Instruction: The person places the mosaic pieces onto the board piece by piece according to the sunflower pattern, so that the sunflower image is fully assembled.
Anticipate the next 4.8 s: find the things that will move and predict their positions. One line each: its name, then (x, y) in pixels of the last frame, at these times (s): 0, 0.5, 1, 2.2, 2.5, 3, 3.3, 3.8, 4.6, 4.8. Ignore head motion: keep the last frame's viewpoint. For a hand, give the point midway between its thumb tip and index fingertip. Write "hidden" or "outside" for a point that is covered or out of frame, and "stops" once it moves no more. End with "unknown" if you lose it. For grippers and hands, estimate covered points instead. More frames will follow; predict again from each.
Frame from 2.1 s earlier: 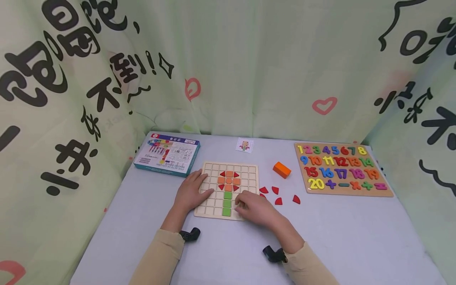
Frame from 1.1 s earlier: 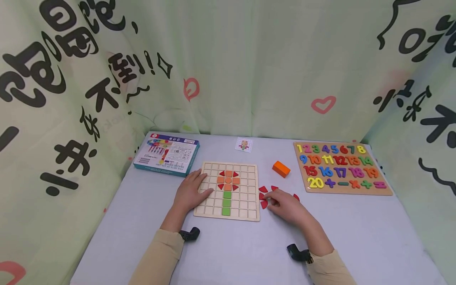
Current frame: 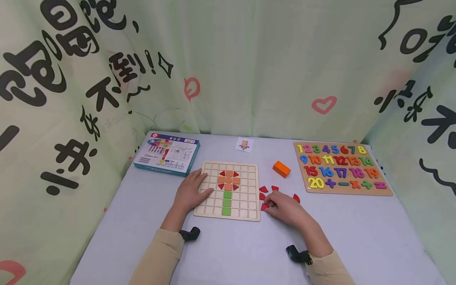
red quarter-circle mosaic piece: (264, 207) (255, 202) (237, 203) stops
right hand: (270, 207) (261, 203) (243, 203) (241, 199) (250, 194) (266, 188) (269, 189) (270, 189) (270, 188) (266, 187)

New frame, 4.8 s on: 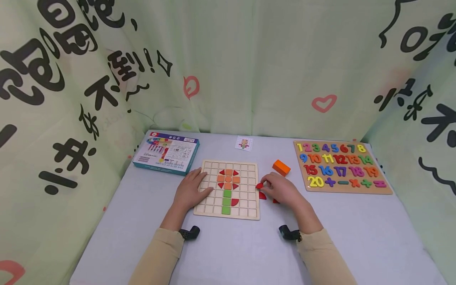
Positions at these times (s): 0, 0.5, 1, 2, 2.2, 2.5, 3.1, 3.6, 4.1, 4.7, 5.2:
red quarter-circle mosaic piece: (259, 186) (244, 191) (236, 194) stops
right hand: (266, 186) (252, 191) (244, 193) (251, 192) (260, 191) (273, 188) (282, 187) (282, 188) (286, 187) (298, 191) (299, 195)

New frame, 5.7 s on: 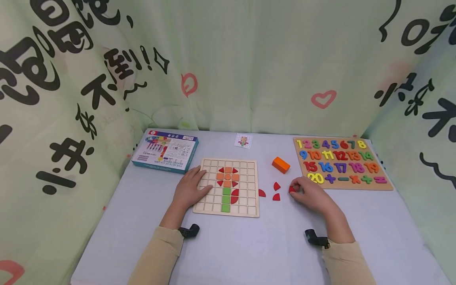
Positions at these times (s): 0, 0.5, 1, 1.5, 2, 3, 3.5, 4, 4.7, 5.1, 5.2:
red quarter-circle mosaic piece: (292, 189) (268, 188) (246, 191) (242, 192) stops
red quarter-circle mosaic piece: (276, 186) (276, 186) (276, 186) (276, 186) (276, 186) (276, 186) (276, 186) (276, 187) (276, 185) (266, 184) (259, 185)
right hand: (295, 190) (271, 189) (251, 192) (247, 192) (247, 192) (272, 185) (278, 186) (281, 185) (281, 186) (271, 186) (266, 186)

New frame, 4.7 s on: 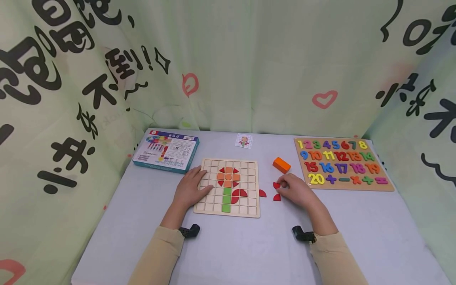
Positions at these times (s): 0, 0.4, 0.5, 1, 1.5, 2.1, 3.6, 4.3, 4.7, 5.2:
red quarter-circle mosaic piece: (276, 185) (266, 184) (260, 186) (235, 192) (220, 197) stops
right hand: (282, 186) (272, 186) (266, 187) (241, 194) (228, 198) (225, 198) (269, 190) (267, 192) (267, 192) (263, 190)

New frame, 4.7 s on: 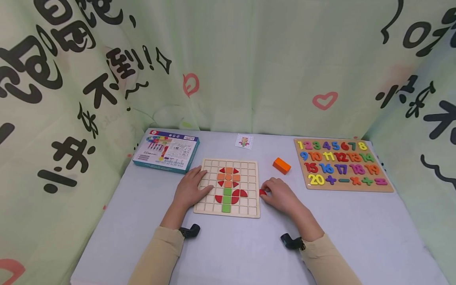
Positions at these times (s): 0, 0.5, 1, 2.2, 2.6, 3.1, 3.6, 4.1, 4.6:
red quarter-circle mosaic piece: (262, 192) (259, 189) (243, 187) (224, 189) (220, 191) stops
right hand: (267, 192) (263, 190) (248, 188) (230, 190) (226, 191) (224, 190) (225, 189) (245, 185) (277, 189)

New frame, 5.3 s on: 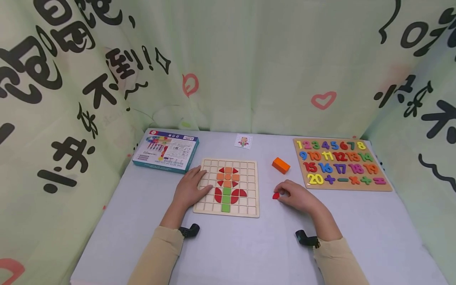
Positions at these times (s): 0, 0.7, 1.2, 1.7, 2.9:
red quarter-circle mosaic piece: (276, 196) (276, 194) (273, 192) (255, 188) hidden
right hand: (281, 195) (282, 193) (279, 192) (262, 188) unknown

